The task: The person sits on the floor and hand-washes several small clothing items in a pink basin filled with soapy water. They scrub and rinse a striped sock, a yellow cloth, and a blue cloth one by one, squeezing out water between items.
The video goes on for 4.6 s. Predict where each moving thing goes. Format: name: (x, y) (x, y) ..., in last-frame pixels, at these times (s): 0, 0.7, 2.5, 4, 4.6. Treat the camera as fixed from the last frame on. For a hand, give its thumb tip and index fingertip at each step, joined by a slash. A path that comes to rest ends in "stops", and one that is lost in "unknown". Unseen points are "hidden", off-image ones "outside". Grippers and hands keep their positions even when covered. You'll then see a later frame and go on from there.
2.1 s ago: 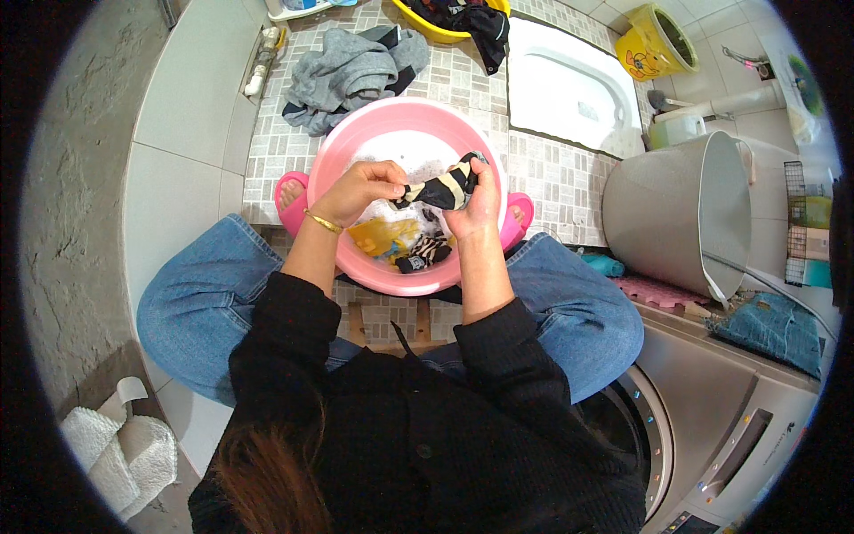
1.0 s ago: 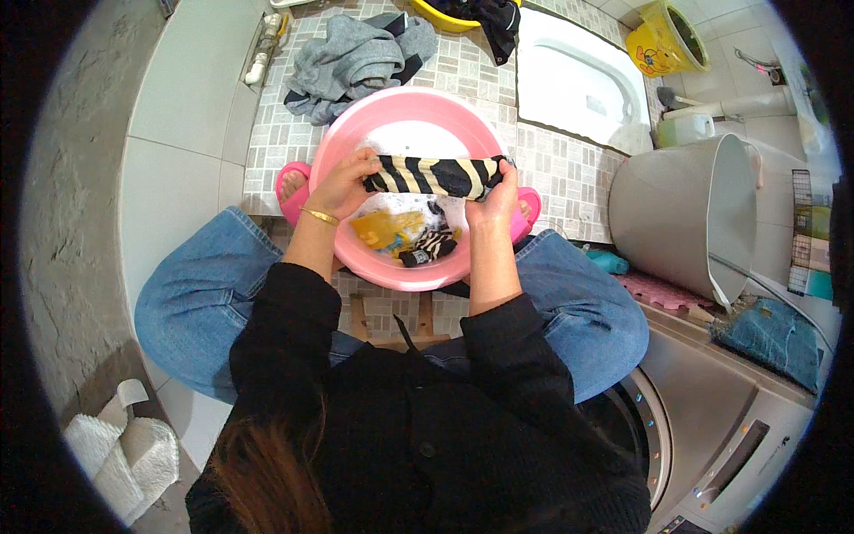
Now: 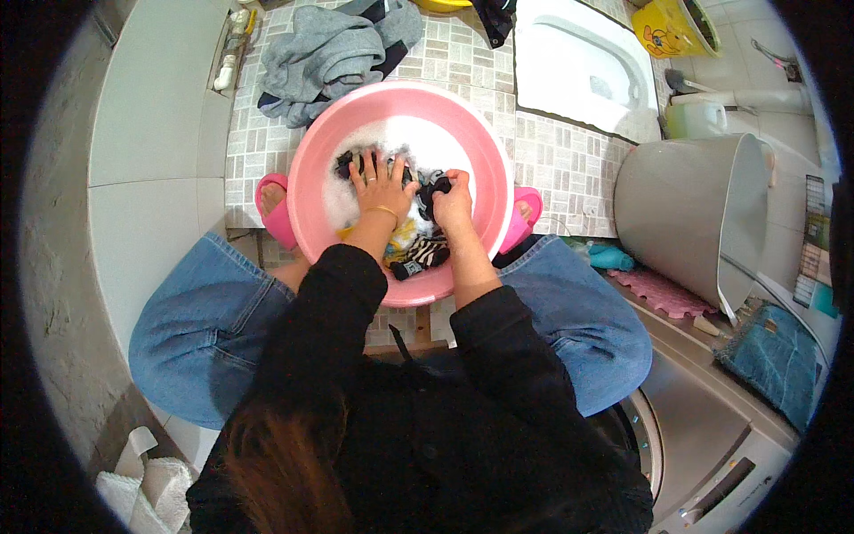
black and cream striped sock: (408, 183) hidden (426, 178) hidden (396, 191)
left hand: (414, 184)/(400, 155) (440, 173)/(436, 157) (402, 164)/(395, 156) (444, 195)/(439, 197) (361, 146)/(360, 171)
right hand: (440, 194)/(453, 175) (434, 166)/(410, 170) (445, 187)/(452, 180) (422, 181)/(407, 185) (439, 142)/(407, 154)

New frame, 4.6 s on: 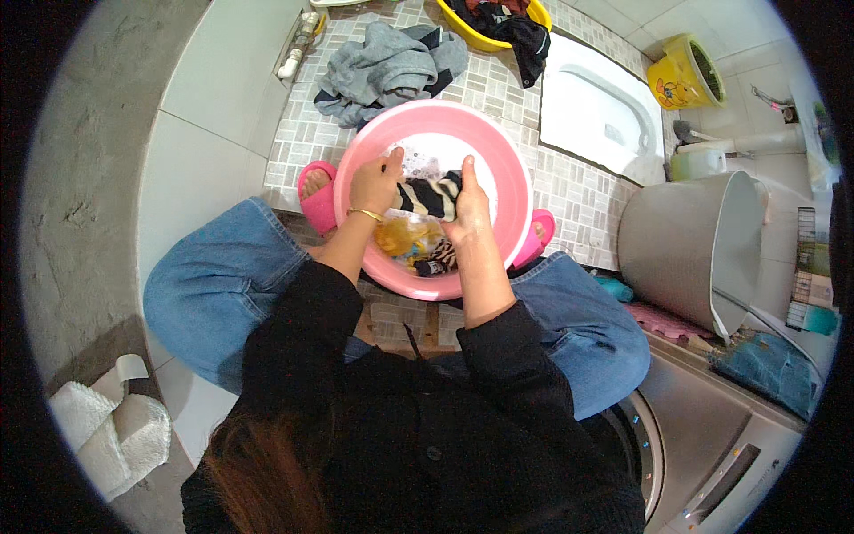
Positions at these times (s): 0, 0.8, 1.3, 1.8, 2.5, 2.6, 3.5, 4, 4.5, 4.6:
black and cream striped sock: (427, 196) (448, 193) (452, 202) (429, 180) (422, 187) (439, 190) (434, 192) (431, 193) (446, 189) (438, 180)
left hand: (402, 153)/(395, 176) (403, 171)/(412, 172) (412, 191)/(415, 180) (354, 133)/(357, 125) (390, 163)/(388, 156) (399, 169)/(394, 155) (446, 170)/(436, 180) (416, 144)/(404, 157) (432, 194)/(426, 168) (430, 190)/(426, 174)
right hand: (472, 157)/(442, 165) (514, 185)/(509, 184) (514, 184)/(505, 183) (519, 185)/(507, 181) (457, 172)/(461, 167) (481, 180)/(487, 176) (432, 185)/(415, 180) (469, 170)/(448, 171) (470, 198)/(487, 193) (474, 192)/(473, 194)

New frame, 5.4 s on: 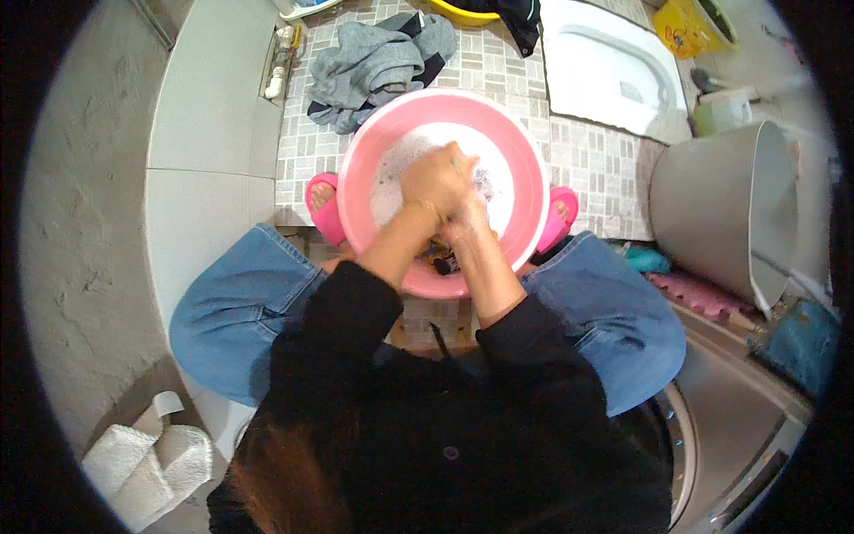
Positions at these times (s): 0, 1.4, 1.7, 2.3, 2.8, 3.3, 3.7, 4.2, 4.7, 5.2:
black and cream striped sock: hidden (433, 193) (452, 181) (458, 162) (475, 172) (454, 178) (453, 181) (456, 182) (455, 186) (454, 191)
left hand: (483, 172)/(466, 175) (422, 150)/(415, 159) (430, 141)/(442, 165) (427, 154)/(437, 151) (413, 173)/(416, 173) (405, 168)/(397, 158) (435, 184)/(429, 171) (442, 176)/(429, 161) (455, 165)/(452, 153) (437, 154)/(429, 151)
right hand: (468, 155)/(437, 158) (443, 163)/(427, 180) (487, 148)/(455, 162) (500, 153)/(494, 146) (550, 150)/(535, 143) (498, 176)/(510, 170) (451, 206)/(468, 177) (481, 176)/(508, 169) (456, 163)/(431, 166) (479, 160)/(463, 170)

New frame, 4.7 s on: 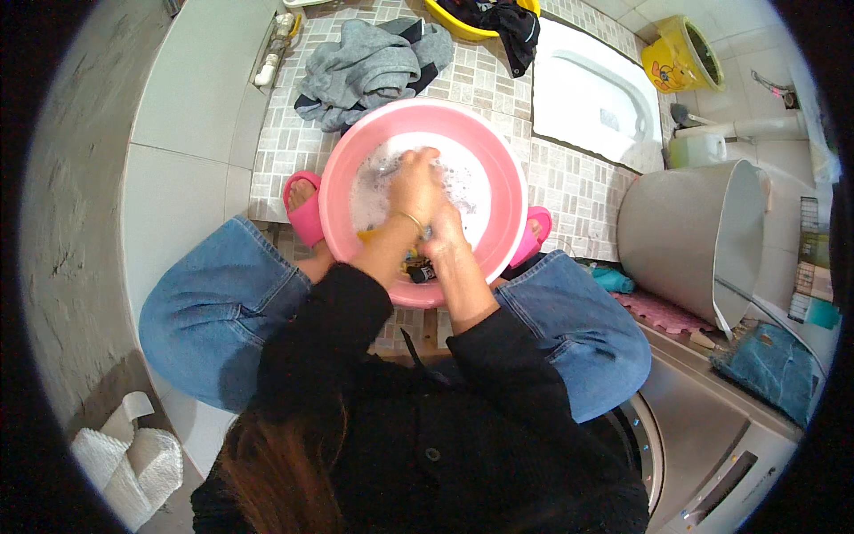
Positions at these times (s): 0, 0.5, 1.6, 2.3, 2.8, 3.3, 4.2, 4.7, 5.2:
black and cream striped sock: (432, 196) (431, 201) (446, 188) (477, 90) (498, 26) (483, 4) hidden hidden hidden
yellow cloth: (367, 235) (367, 235) (367, 235) (367, 235) (367, 235) (367, 235) (409, 237) (427, 204) (423, 185)
left hand: (439, 177)/(437, 164) (421, 163)/(412, 159) (450, 208)/(417, 146) (475, 232)/(441, 202) (402, 172)/(397, 170) (398, 206)/(394, 198) (405, 236)/(408, 231) (416, 200)/(422, 196) (385, 177)/(389, 173)
right hand: (440, 175)/(414, 175) (461, 173)/(444, 182) (452, 186)/(454, 160) (447, 198)/(440, 191) (557, 70)/(534, 81) (470, 182)/(461, 182) (426, 232)/(427, 218) (450, 203)/(454, 183) (471, 195)/(473, 184)

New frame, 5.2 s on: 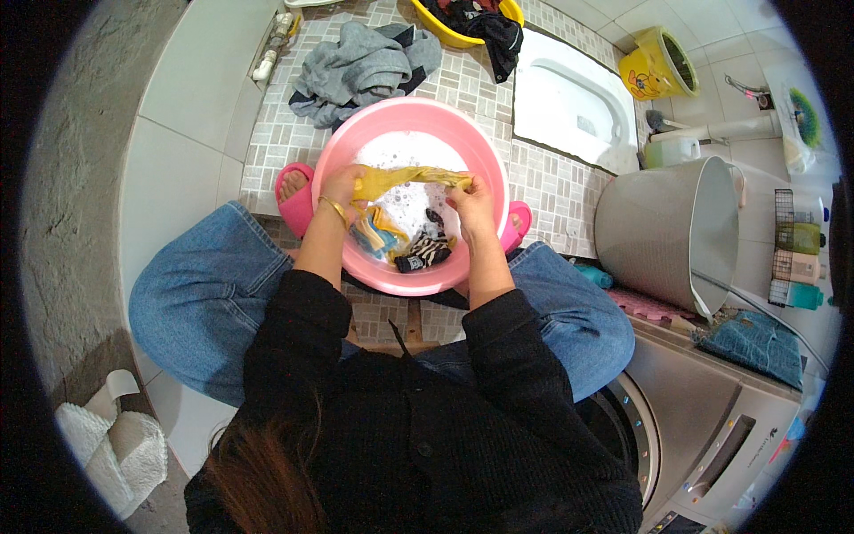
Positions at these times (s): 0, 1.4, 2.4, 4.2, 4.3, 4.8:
yellow cloth: (403, 178) (427, 173) (431, 174) (420, 174) (414, 177) (460, 170)
left hand: (366, 172)/(369, 169) (392, 139)/(395, 139) (433, 170)/(427, 160) (395, 124)/(402, 134) (398, 130)/(411, 141) (455, 191)/(458, 187)
right hand: (449, 188)/(451, 178) (474, 144)/(473, 147) (460, 152)/(454, 147) (464, 140)/(456, 142) (456, 141)/(447, 144) (487, 138)/(479, 143)

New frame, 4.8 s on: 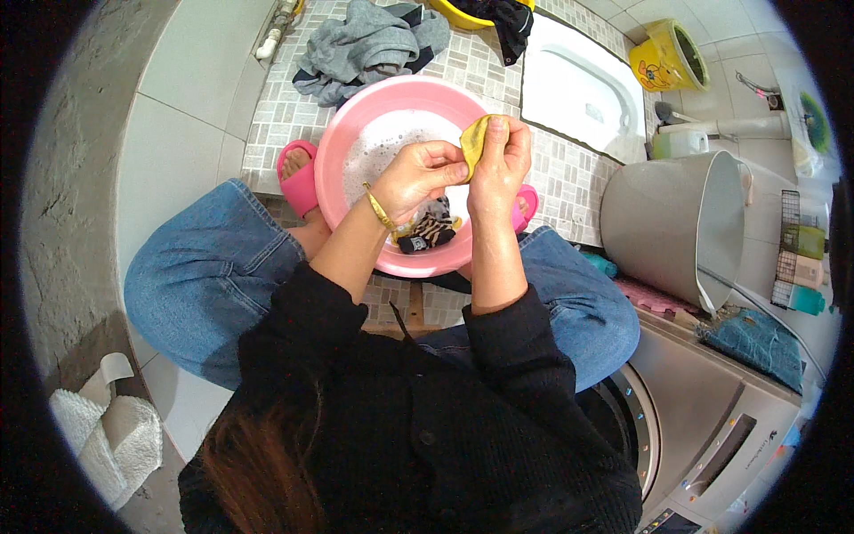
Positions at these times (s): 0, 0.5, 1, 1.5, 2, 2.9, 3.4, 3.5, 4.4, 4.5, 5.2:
yellow cloth: (474, 144) (451, 147) (477, 152) (442, 162) (423, 164) (439, 164) (433, 156) (424, 151) (412, 195) (445, 163) (421, 164)
left hand: (464, 171)/(467, 168) (409, 117)/(414, 114) (444, 139)/(452, 148) (423, 151)/(428, 167) (411, 132)/(412, 136) (419, 182)/(432, 179) (400, 158)/(394, 147) (394, 151)/(385, 131) (443, 148)/(436, 137) (470, 187)/(457, 190) (400, 136)/(390, 132)
right hand: (498, 119)/(490, 124) (481, 140)/(478, 129) (487, 133)/(468, 127) (474, 130)/(461, 124) (420, 182)/(423, 164) (479, 138)/(455, 129) (492, 138)/(478, 129) (464, 145)/(458, 142) (436, 151)/(415, 149) (444, 151)/(430, 155) (462, 158)/(449, 161)

